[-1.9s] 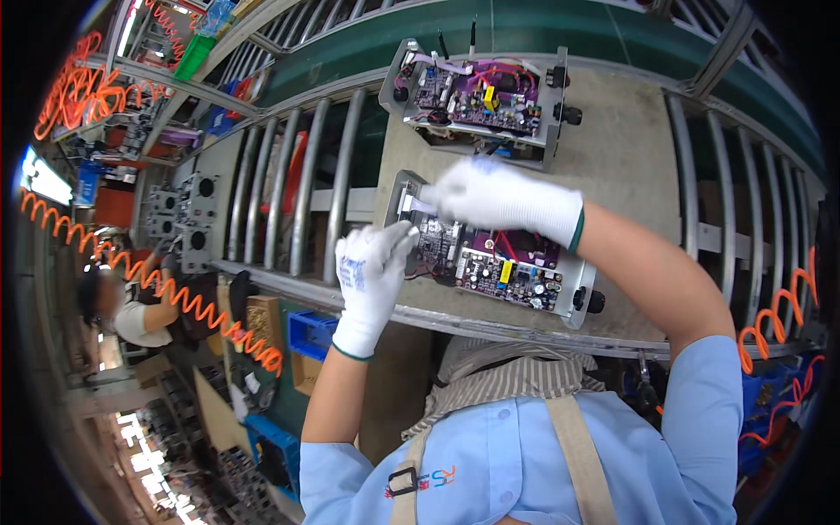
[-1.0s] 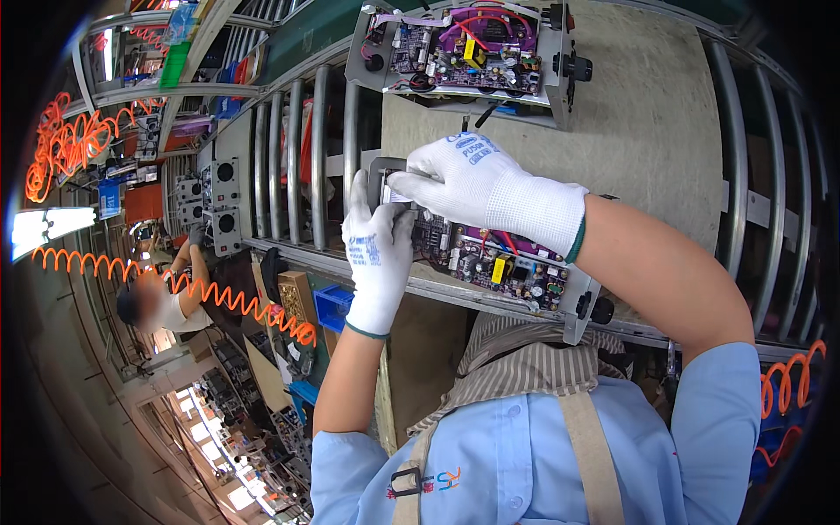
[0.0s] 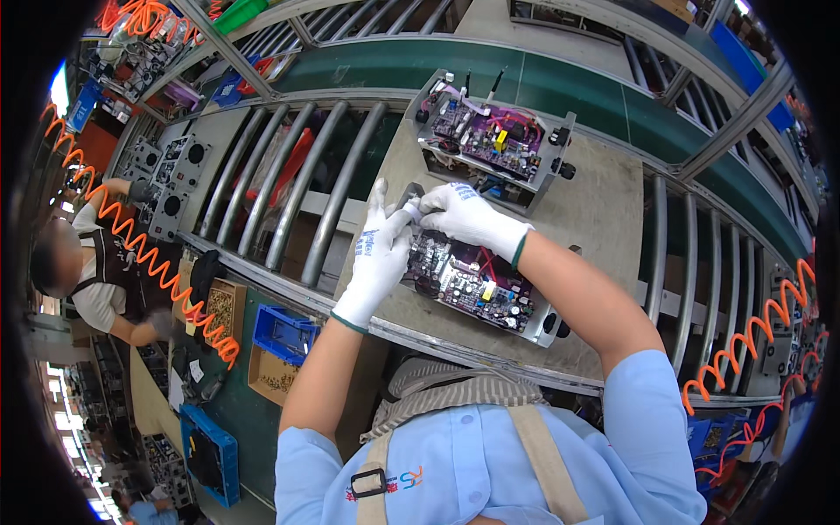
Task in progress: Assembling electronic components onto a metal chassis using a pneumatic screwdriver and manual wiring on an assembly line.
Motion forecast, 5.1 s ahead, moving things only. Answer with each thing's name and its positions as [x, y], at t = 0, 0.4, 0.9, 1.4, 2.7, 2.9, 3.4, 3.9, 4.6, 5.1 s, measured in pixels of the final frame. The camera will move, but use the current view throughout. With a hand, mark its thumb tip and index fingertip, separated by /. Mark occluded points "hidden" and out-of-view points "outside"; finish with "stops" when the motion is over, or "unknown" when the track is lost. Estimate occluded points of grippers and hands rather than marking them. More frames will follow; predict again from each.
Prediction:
pale purple ribbon cable: [413, 210] [415, 221] [424, 226] [410, 218] [403, 213] stops
coiled red and black wire: hidden hidden hidden hidden hidden [393, 270] [396, 271] [383, 279] [419, 276] [424, 279]
left hand: [407, 231]/[419, 206] [419, 277]/[420, 263] [435, 273]/[428, 260] [423, 249]/[416, 243] [400, 287]/[408, 272] [352, 262]/[349, 253] [372, 285]/[362, 271] [381, 272]/[388, 286] [383, 255]/[367, 222] [387, 251]/[376, 221]
right hand: [429, 225]/[427, 222] [419, 227]/[414, 227] [423, 232]/[420, 224] [414, 221]/[430, 210] [414, 286]/[418, 293] [432, 226]/[441, 239] [443, 226]/[453, 240] [399, 284]/[398, 267] [434, 258]/[455, 269] [434, 264]/[462, 272]

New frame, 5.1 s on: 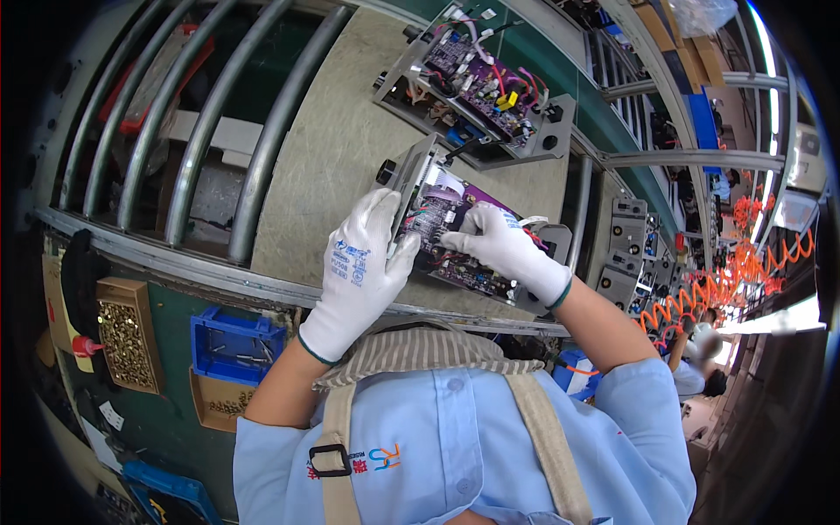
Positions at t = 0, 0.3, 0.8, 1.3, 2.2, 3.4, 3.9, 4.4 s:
metal chassis with purple circuit boards: [482, 92] [482, 92] [482, 92] [482, 92] [482, 92] [483, 142] [476, 145] [471, 146]
left hand: [410, 237]/[392, 195] [404, 241]/[383, 193] [384, 251]/[360, 194] [365, 317]/[361, 295] [455, 172]/[435, 173] [543, 149]/[531, 146] [537, 151]/[533, 144] [521, 154]/[529, 151]
right hand: [440, 243]/[467, 251] [441, 254]/[457, 257] [513, 236]/[514, 215] [555, 230]/[538, 226] [544, 157]/[548, 142] [559, 169]/[576, 138] [548, 183]/[571, 155] [549, 182]/[569, 152]

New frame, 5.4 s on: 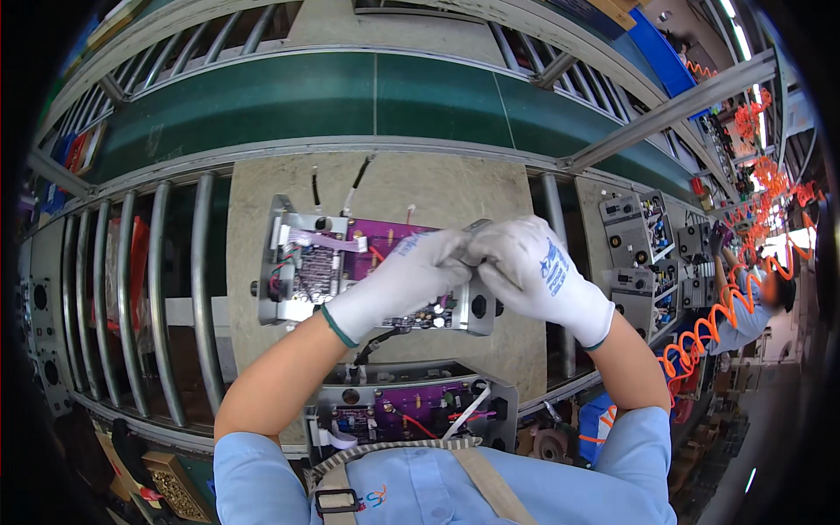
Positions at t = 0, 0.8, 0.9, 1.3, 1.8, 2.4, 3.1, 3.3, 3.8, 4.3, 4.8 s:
thin red wire with white connector: [409, 214] [409, 214] hidden hidden hidden hidden hidden hidden [416, 213] [386, 269] [390, 285]
left hand: [460, 267]/[480, 247] [464, 271]/[470, 258] [455, 270]/[468, 256] [438, 263]/[444, 254] [445, 260]/[449, 251] [447, 257]/[451, 249] [443, 268]/[451, 252] [449, 260]/[445, 247] [277, 268]/[277, 249] [376, 275]/[376, 250] [224, 334]/[218, 305]
right hand: [488, 268]/[474, 246] [485, 272]/[491, 258] [482, 273]/[488, 262] [486, 275]/[512, 214] [483, 285]/[504, 217] [483, 284]/[505, 216] [473, 289]/[493, 229] [466, 284]/[486, 229] [432, 204]/[440, 201] [398, 277]/[392, 268] [408, 273]/[415, 263]

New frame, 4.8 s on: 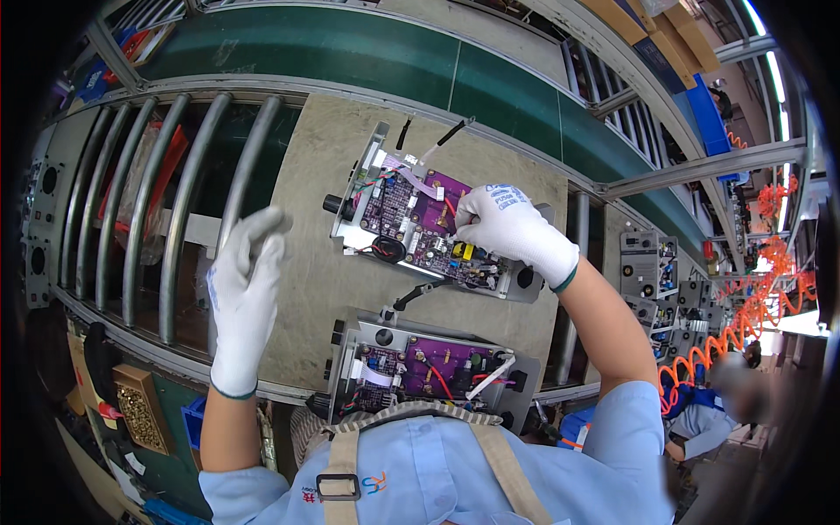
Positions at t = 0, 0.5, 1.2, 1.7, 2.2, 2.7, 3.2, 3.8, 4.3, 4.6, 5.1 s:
pale purple ribbon cable: [415, 180] [415, 180] [415, 180] [415, 180] [415, 180] [438, 153] [429, 127] [429, 125] [428, 124] [441, 139] [448, 133]
left hand: [277, 239]/[274, 210] [296, 268]/[295, 248] [337, 208]/[332, 178] [399, 193]/[391, 167] [441, 224]/[443, 193] [408, 189]/[411, 180] [419, 160]/[412, 158] [417, 163]/[418, 154] [418, 164]/[422, 159] [416, 192]/[429, 158] [441, 188]/[430, 155]
right hand: [463, 234]/[470, 227] [456, 244]/[466, 235] [519, 210]/[514, 219] [413, 155]/[420, 152] [448, 201]/[448, 211] [457, 168]/[462, 160] [473, 127]/[470, 125] [470, 125]/[467, 121] [468, 124]/[459, 118] [471, 152]/[454, 143] [477, 144]/[471, 132]

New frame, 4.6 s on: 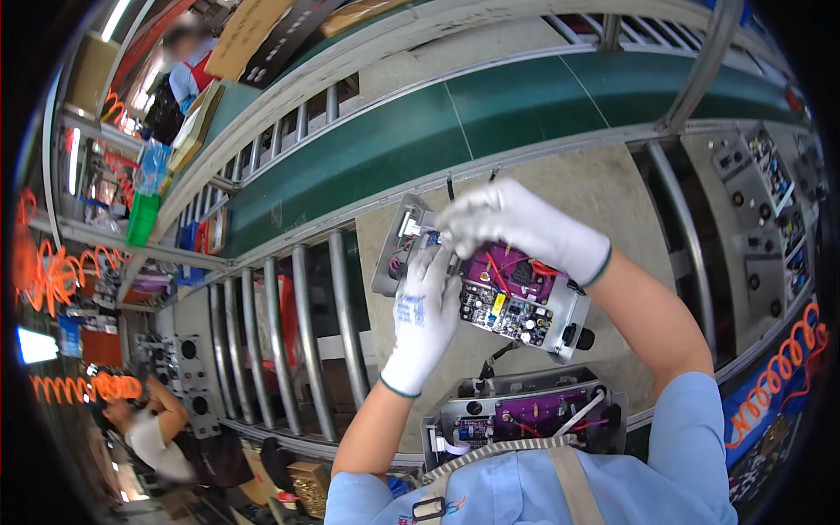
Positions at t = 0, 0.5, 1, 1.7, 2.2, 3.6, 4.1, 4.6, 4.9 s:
pale purple ribbon cable: [430, 230] [448, 217] [442, 221] [437, 229] [437, 231] hidden hidden hidden hidden
left hand: [448, 278]/[442, 243] [460, 269]/[447, 234] [425, 281]/[417, 251] [433, 275]/[406, 245] [438, 276]/[404, 242] [418, 286]/[410, 252] [425, 288]/[402, 256] stops
right hand: [454, 232]/[441, 229] [456, 220]/[450, 207] [443, 230]/[436, 228] [445, 228]/[428, 225] [431, 232]/[426, 223] [424, 255]/[424, 250] [422, 249]/[417, 241] stops

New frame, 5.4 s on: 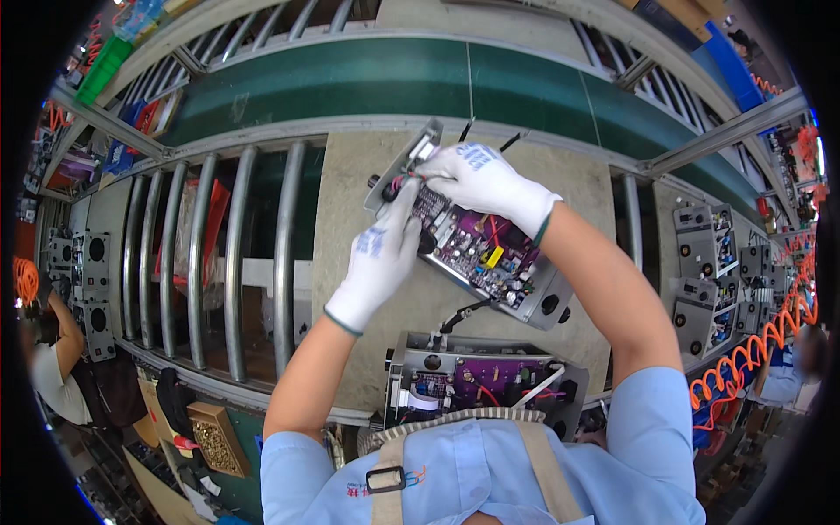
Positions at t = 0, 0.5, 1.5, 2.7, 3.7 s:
coiled red and black wire: hidden [419, 241] [436, 237] [447, 230] [433, 227]
left hand: [410, 223]/[407, 189] [389, 243]/[378, 220] [421, 250]/[423, 234] [438, 232]/[435, 232] [425, 225]/[424, 222]
right hand: [444, 183]/[438, 177] [468, 206]/[455, 176] [454, 230]/[469, 243] [450, 223]/[470, 233] [440, 224]/[449, 222]

